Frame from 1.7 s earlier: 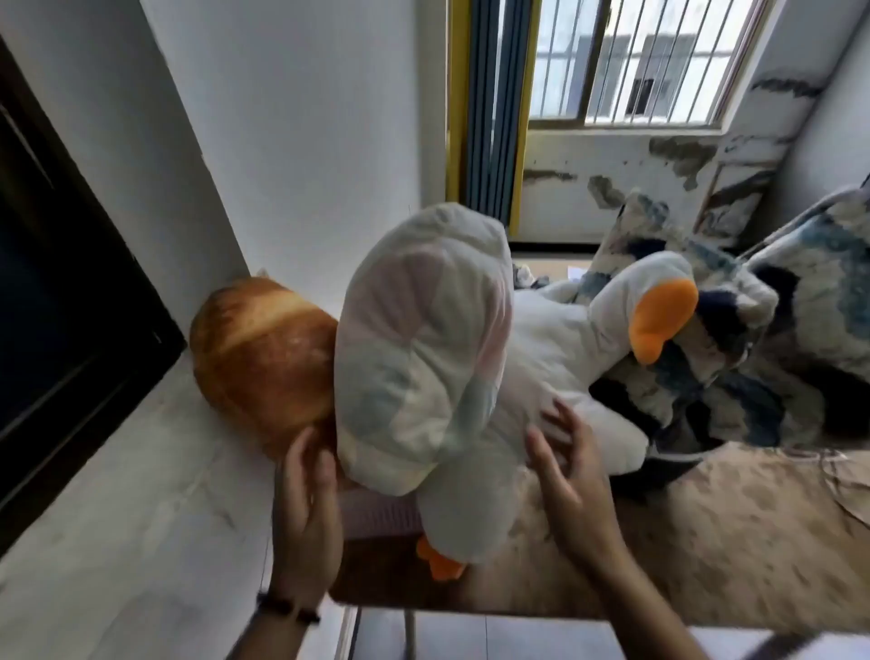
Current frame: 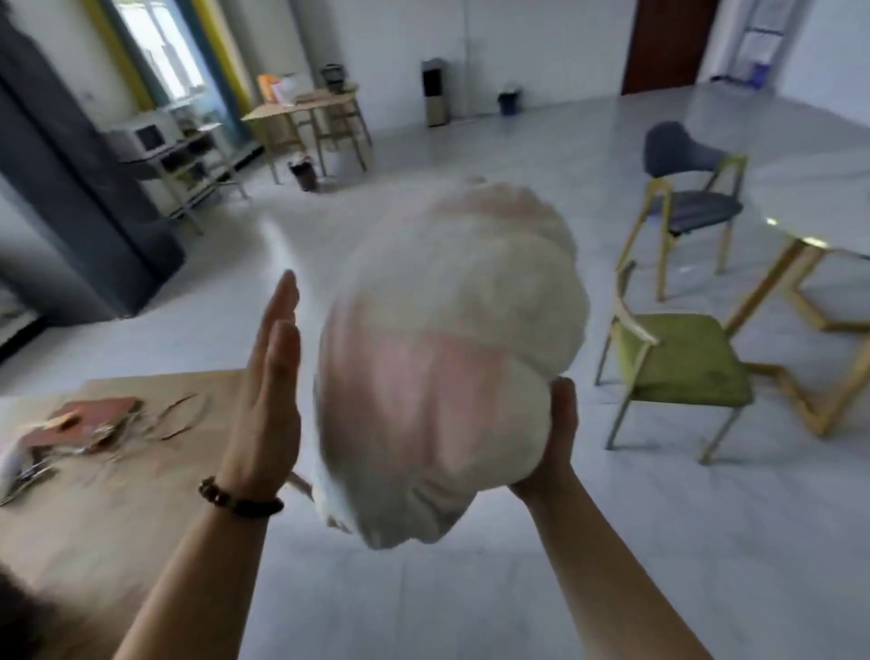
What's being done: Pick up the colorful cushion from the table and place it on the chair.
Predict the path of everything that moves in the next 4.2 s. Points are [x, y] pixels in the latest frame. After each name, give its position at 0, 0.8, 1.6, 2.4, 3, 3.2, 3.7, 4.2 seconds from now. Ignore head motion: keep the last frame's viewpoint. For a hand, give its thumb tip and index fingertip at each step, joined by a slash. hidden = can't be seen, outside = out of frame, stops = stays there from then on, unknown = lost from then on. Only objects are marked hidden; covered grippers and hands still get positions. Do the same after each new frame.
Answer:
pastel striped cushion: [446, 361] [685, 247] [736, 273] [646, 310] [642, 317] [641, 319] [642, 319] [638, 329]
left hand: [298, 313]/[305, 259] [631, 207]/[648, 212] [708, 246]/[702, 255] [651, 298]/[630, 288] [661, 301]/[651, 295] [654, 306]/[642, 296] [657, 299]/[647, 290] [663, 309]/[654, 303]
right hand: [519, 370]/[496, 378] [721, 252]/[702, 272] [777, 267]/[771, 272] [682, 324]/[682, 326] [682, 324]/[685, 327] [657, 293]/[660, 296] [681, 316]/[687, 321] [678, 356]/[685, 361]

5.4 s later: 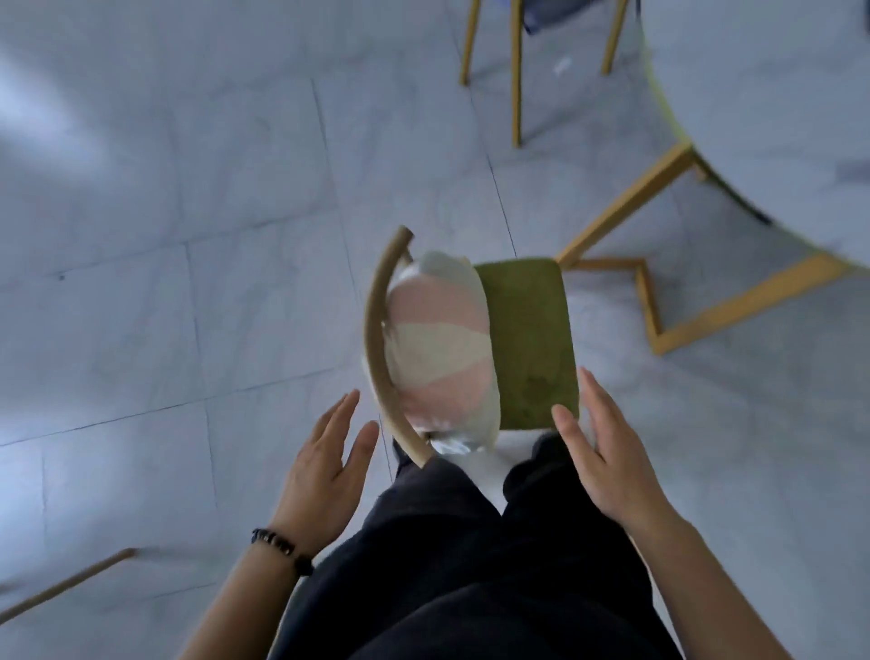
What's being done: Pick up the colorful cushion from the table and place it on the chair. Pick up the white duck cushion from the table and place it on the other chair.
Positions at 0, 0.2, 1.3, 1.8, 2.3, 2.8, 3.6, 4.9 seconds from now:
left hand: [372, 427]/[358, 388] [278, 471]/[257, 429] outside outside unknown
right hand: [558, 411]/[578, 365] [598, 406]/[599, 342] outside outside outside unknown

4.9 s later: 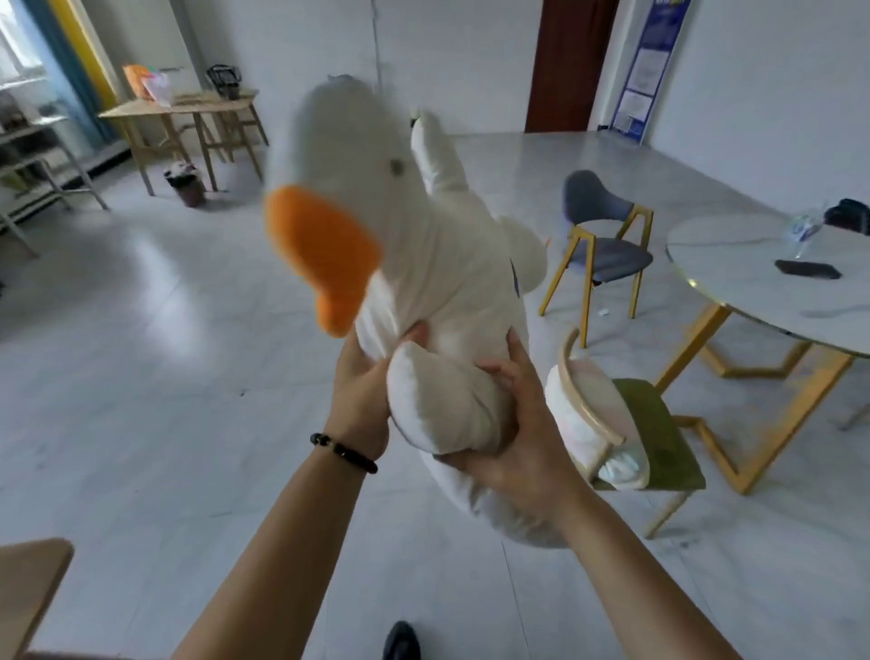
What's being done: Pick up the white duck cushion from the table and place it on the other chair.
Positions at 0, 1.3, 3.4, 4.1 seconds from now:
white plush duck cushion: [449, 320] [572, 153] [605, 207] [596, 220]
left hand: [432, 328]/[401, 295] [548, 118]/[550, 114] [612, 191]/[615, 186] [601, 214]/[604, 207]
right hand: [440, 458]/[472, 368] [577, 171]/[591, 166] [594, 229]/[604, 234] [618, 224]/[624, 227]

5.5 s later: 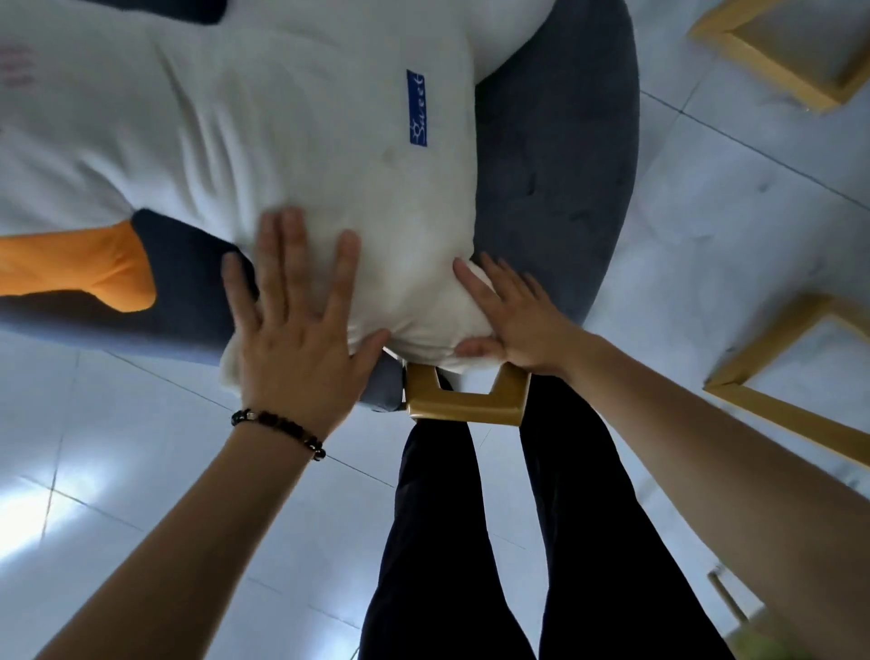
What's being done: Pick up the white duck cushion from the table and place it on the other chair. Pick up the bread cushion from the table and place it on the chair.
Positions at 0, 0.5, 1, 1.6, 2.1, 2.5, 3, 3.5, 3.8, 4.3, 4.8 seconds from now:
white plush duck cushion: [326, 156] [325, 171] [332, 167] [319, 146] [364, 193] stops
left hand: [382, 321]/[336, 233] [355, 328]/[296, 249] [345, 91]/[295, 3] [370, 233]/[351, 177] unknown
right hand: [456, 345]/[458, 261] [458, 329]/[459, 257] [401, 188]/[438, 117] [443, 238]/[463, 199] unknown

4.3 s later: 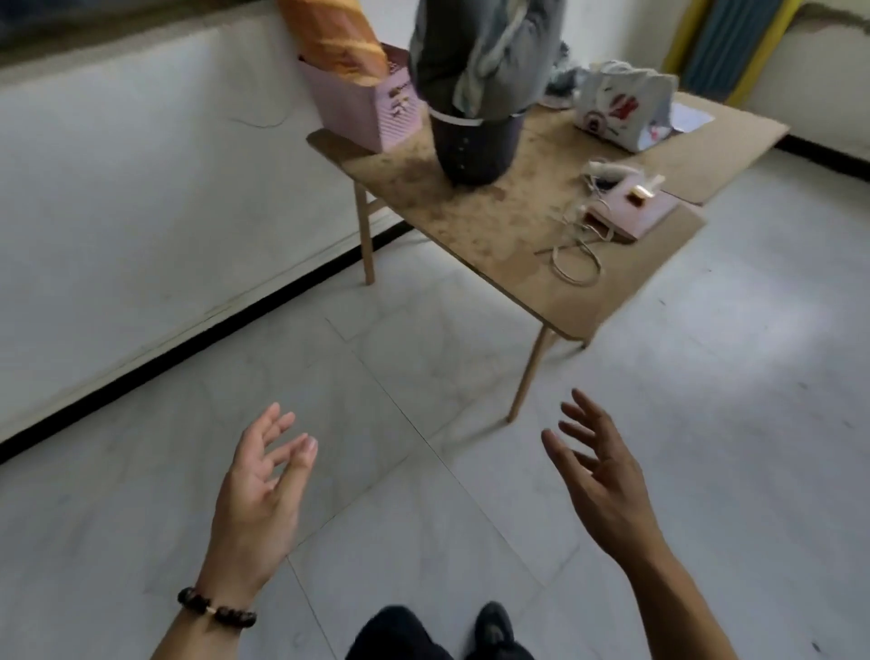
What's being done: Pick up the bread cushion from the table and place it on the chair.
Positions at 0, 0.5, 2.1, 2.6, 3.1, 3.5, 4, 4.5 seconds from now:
bread loaf cushion: [333, 34] [333, 34] outside outside outside outside outside outside
left hand: [310, 444]/[282, 400] [266, 226]/[250, 223] outside unknown
right hand: [549, 440]/[570, 388] [408, 208]/[426, 191] [311, 44]/[360, 35] unknown

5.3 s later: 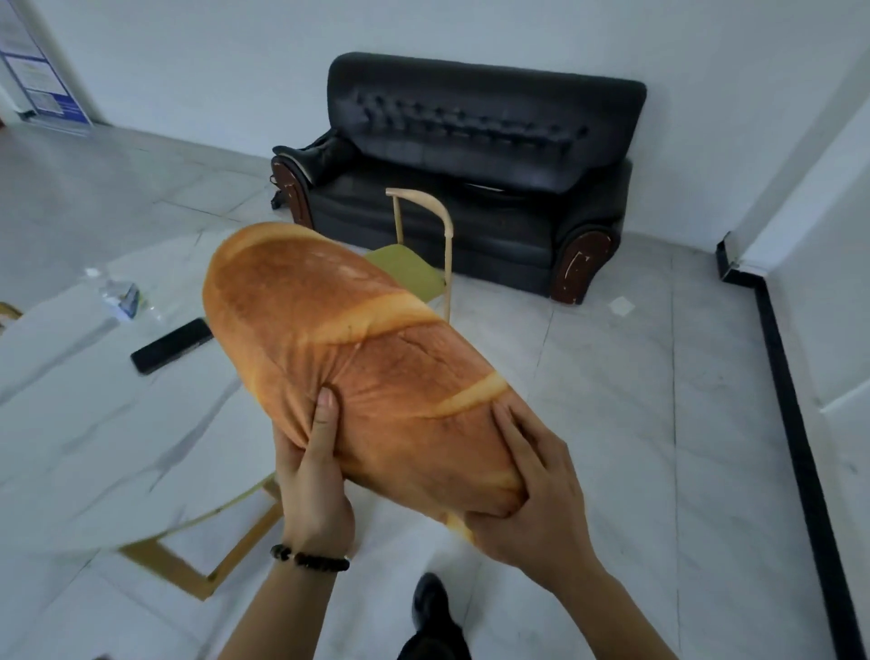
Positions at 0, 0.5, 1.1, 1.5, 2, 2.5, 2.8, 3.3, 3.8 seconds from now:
bread loaf cushion: [374, 367] [416, 208] [375, 165] [379, 210] [387, 242] [398, 235] [400, 233] [392, 227] [396, 234]
left hand: [330, 385]/[301, 369] [394, 185]/[372, 202] [364, 142]/[341, 163] [363, 198]/[351, 212] [377, 237]/[372, 261] [386, 221]/[369, 244] [395, 225]/[375, 244] [413, 241]/[384, 256] [419, 248]/[389, 268]
right hand: [466, 516]/[500, 402] [460, 298]/[490, 235] [416, 197]/[417, 173] [397, 223]/[408, 212] [396, 248]/[407, 235] [410, 238]/[419, 232] [420, 236]/[427, 226] [383, 221]/[378, 212] [382, 257]/[375, 262]

